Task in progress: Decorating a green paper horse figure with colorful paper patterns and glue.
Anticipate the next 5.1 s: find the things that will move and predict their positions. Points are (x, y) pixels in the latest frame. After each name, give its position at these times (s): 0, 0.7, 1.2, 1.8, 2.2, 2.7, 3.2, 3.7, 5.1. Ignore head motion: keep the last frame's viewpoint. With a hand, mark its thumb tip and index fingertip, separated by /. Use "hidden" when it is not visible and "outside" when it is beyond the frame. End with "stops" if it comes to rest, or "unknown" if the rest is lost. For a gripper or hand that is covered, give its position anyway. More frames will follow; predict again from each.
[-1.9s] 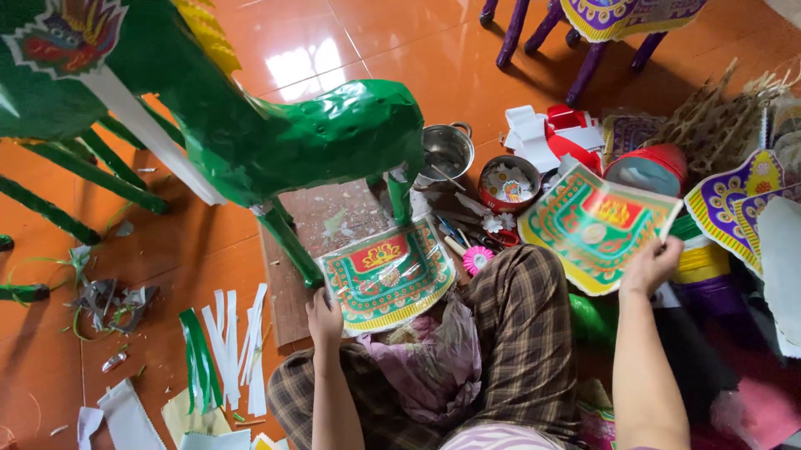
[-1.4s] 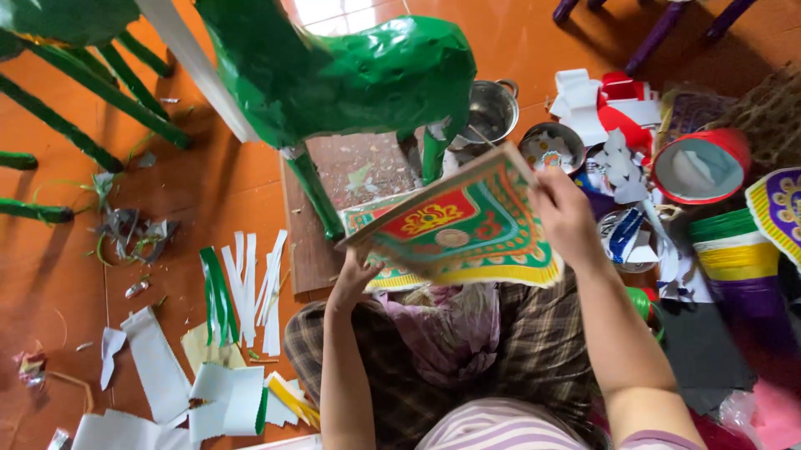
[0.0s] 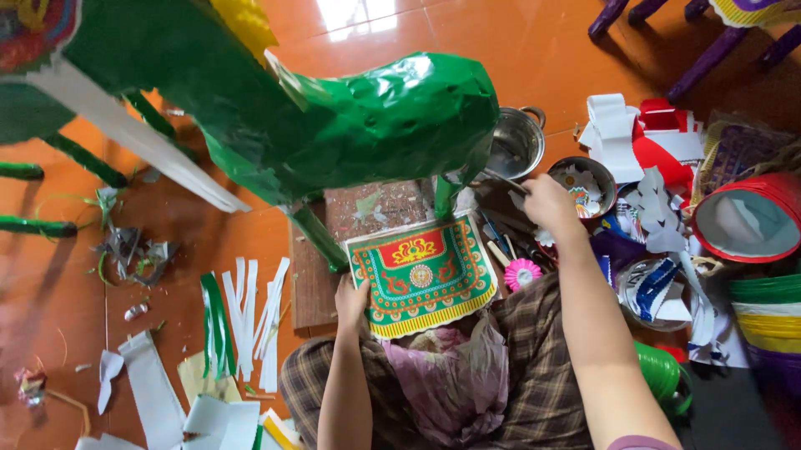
wooden glue stick: (507, 183) (441, 267) (438, 267) (460, 254) (526, 209) (514, 181) (514, 173) (518, 194) (518, 194)
left hand: (369, 283)/(360, 279) (419, 329)/(388, 284) (420, 330)/(388, 285) (421, 333)/(391, 284) (418, 328)/(392, 283) (416, 323)/(390, 281) (415, 321)/(388, 281) (413, 316)/(386, 276) (405, 308)/(388, 276)
right hand: (530, 196)/(521, 195) (473, 273)/(467, 268) (470, 265)/(461, 265) (481, 259)/(481, 260) (543, 239)/(539, 228) (527, 206)/(522, 208) (549, 170)/(540, 158) (482, 202)/(484, 182) (678, 213)/(672, 228)

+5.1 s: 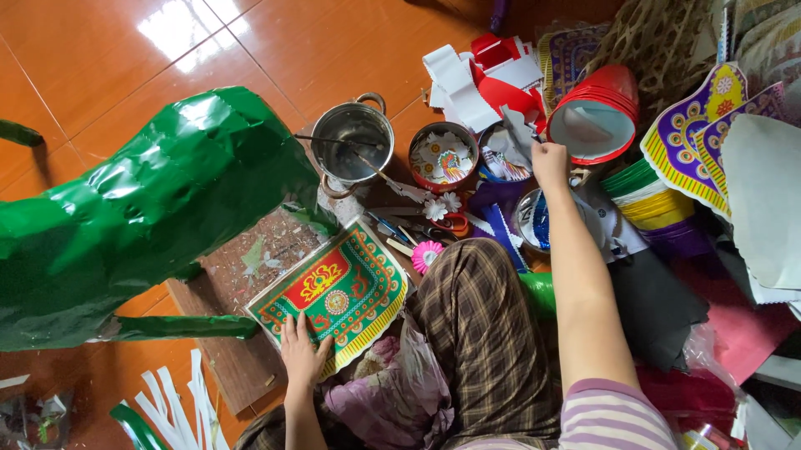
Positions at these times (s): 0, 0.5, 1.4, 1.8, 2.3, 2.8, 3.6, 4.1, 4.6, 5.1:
green patterned paper saddle: (337, 301) (337, 301) (337, 301) (337, 301) (337, 301) (337, 301) (334, 327) (330, 334) (323, 329) (310, 372)
white-backed paper cutout: (518, 127) (523, 135) (329, 331) (338, 316) (347, 317) (342, 321) (333, 324) (327, 331) (316, 321) (309, 374)
left hand: (331, 336)/(301, 312) (331, 337)/(301, 313) (318, 318)/(322, 312) (316, 314)/(309, 300) (343, 308)/(328, 288) (349, 307)/(332, 284) (320, 374)/(291, 350) (286, 388)/(283, 373) (275, 369)/(272, 362) (251, 379)/(233, 369)
right hand: (535, 142)/(536, 157) (548, 144)/(547, 141) (339, 342)/(340, 336) (355, 329)/(359, 319) (361, 323)/(363, 315) (360, 344)/(343, 335) (362, 354)/(358, 361) (325, 390)/(327, 384) (312, 382)/(306, 377) (320, 437)/(321, 438)

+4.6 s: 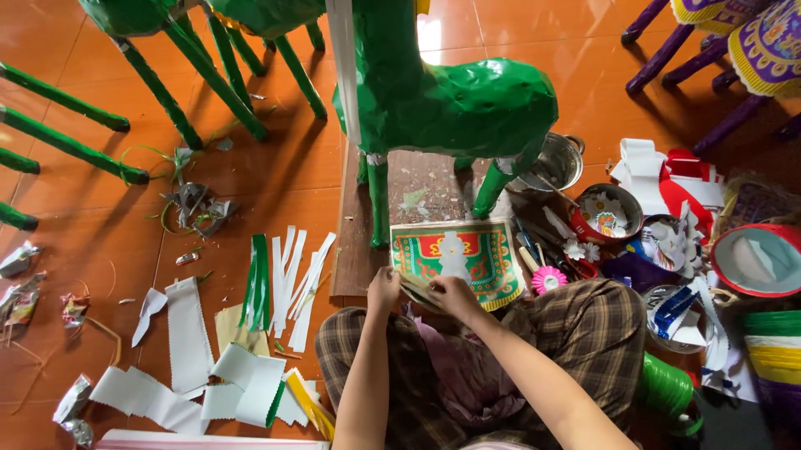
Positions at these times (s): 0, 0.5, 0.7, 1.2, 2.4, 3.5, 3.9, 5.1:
green paper horse figure: (438, 110) (438, 110) (438, 110) (438, 110) (438, 110) (438, 110) (438, 110) (422, 96)
green patterned paper saddle: (453, 265) (442, 279) (439, 278) (438, 202) (467, 147) (457, 153) (450, 153) (444, 157)
white-backed paper cutout: (453, 255) (442, 280) (436, 266) (439, 203) (468, 149) hidden hidden hidden
left hand: (397, 274)/(392, 270) (401, 257)/(386, 247) (397, 267)/(405, 258) (363, 165)/(361, 166) (377, 128)/(372, 138) (492, 83)/(466, 64) (492, 87)/(466, 62) (378, 133)/(315, 59)
right hand: (431, 293)/(427, 287) (426, 329)/(424, 331) (435, 311)/(427, 296) (513, 192)/(512, 179) (537, 111)/(541, 117) (544, 116)/(550, 117) (531, 134)/(530, 130) (422, 158)/(414, 133)

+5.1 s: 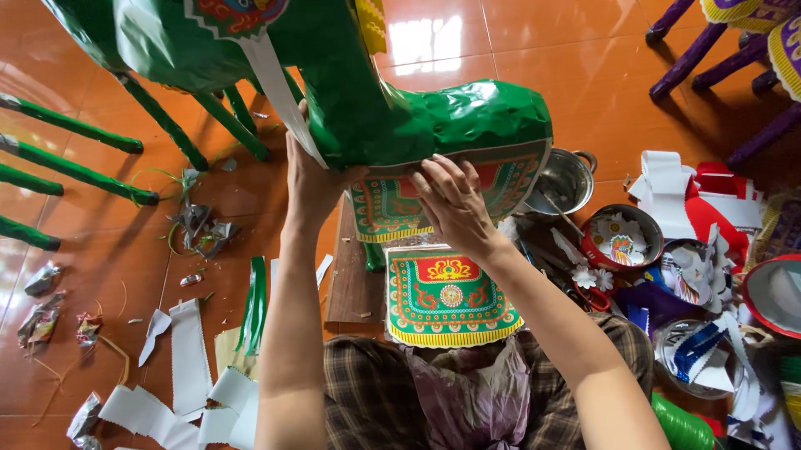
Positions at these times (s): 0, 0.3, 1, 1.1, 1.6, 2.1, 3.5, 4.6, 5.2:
green paper horse figure: (419, 131) (424, 132) (429, 136) (428, 138) (444, 140) (491, 131) (386, 183) (389, 199) (396, 186)
green patterned paper saddle: (441, 198) (441, 193) (449, 208) (448, 206) (463, 205) (501, 193) hidden hidden hidden
wooden glue stick: (562, 214) (562, 214) (562, 214) (562, 214) (562, 214) (562, 214) hidden (572, 213) (555, 263)
white-backed paper cutout: hidden (441, 204) (449, 207) (449, 205) (465, 203) (519, 188) hidden hidden hidden
left hand: (372, 171)/(302, 101) (360, 170)/(295, 110) (372, 238)/(368, 231) (372, 238)/(368, 230) (377, 270)/(366, 257) (400, 284)/(400, 268) (386, 286)/(367, 272) (370, 296)/(361, 302) (386, 302)/(367, 274)
right hand: (419, 196)/(409, 172) (459, 188)/(453, 166) (513, 230)/(522, 213) (513, 228)/(523, 212) (500, 276)/(503, 262) (334, 267)/(334, 225) (458, 220)/(466, 184) (573, 238)/(577, 230) (566, 310)/(558, 295)

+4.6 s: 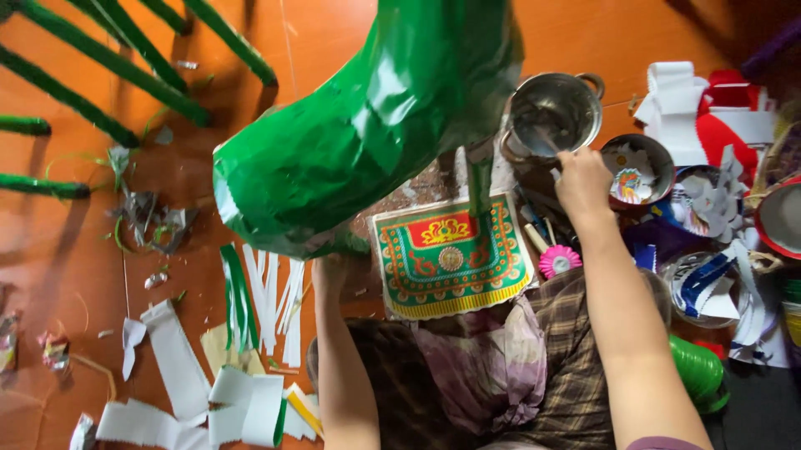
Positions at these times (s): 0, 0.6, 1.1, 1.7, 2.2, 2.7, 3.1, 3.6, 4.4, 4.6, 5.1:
green paper horse figure: (350, 150) (348, 159) (340, 149) (334, 144) (339, 152) (341, 154) (341, 151) (348, 150) (353, 144) (351, 143) (343, 144)
wooden glue stick: (551, 144) (545, 206) (386, 229) (416, 216) (490, 196) (435, 185) (493, 169) (623, 17) outside outside (552, 133)
left hand: (349, 260)/(340, 266) (368, 266)/(342, 240) (363, 250)/(334, 231) (360, 248)/(335, 230) (355, 252)/(333, 233) (357, 252)/(337, 237) (359, 251)/(338, 239) (358, 248)/(337, 232) (357, 245)/(341, 234) (356, 245)/(341, 235) (356, 250)/(339, 249)
right hand: (554, 171)/(557, 161) (560, 255)/(551, 241) (410, 265)/(408, 256) (421, 277)/(407, 267) (484, 239)/(480, 228) (454, 221)/(454, 212) (485, 205)/(489, 197) (583, 137)/(591, 139) (653, 77)/(634, 67) (665, 72)/(650, 65) (586, 158)/(586, 157)

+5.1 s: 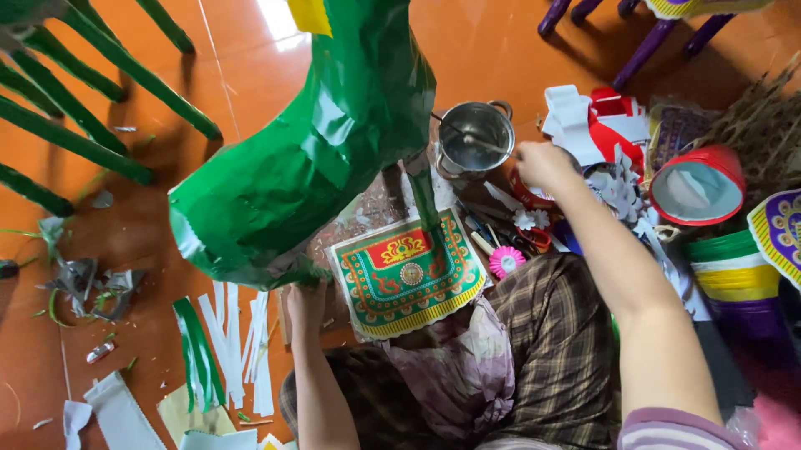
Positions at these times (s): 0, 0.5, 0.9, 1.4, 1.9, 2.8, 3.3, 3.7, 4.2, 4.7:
green paper horse figure: (300, 169) (292, 182) (259, 171) stops
wooden glue stick: (488, 144) (482, 173) (489, 193) (424, 253) (419, 258) (475, 232) (466, 167) (482, 169) stops
left hand: (325, 280)/(307, 282) (325, 281)/(309, 292) (348, 299)/(343, 304) (385, 328)/(367, 280) (387, 328)/(367, 279) (389, 324)/(370, 279) (384, 307)/(373, 274) (380, 300)/(376, 274) (385, 297)/(378, 274) (386, 294)/(379, 273)
right hand: (520, 159)/(521, 159) (502, 181)/(501, 182) (513, 220)/(509, 216) (457, 262)/(448, 255) (452, 258)/(443, 256) (495, 242)/(488, 239) (492, 167)/(485, 159) (614, 173)/(606, 187) (599, 202)/(598, 201) (597, 201)/(594, 185)

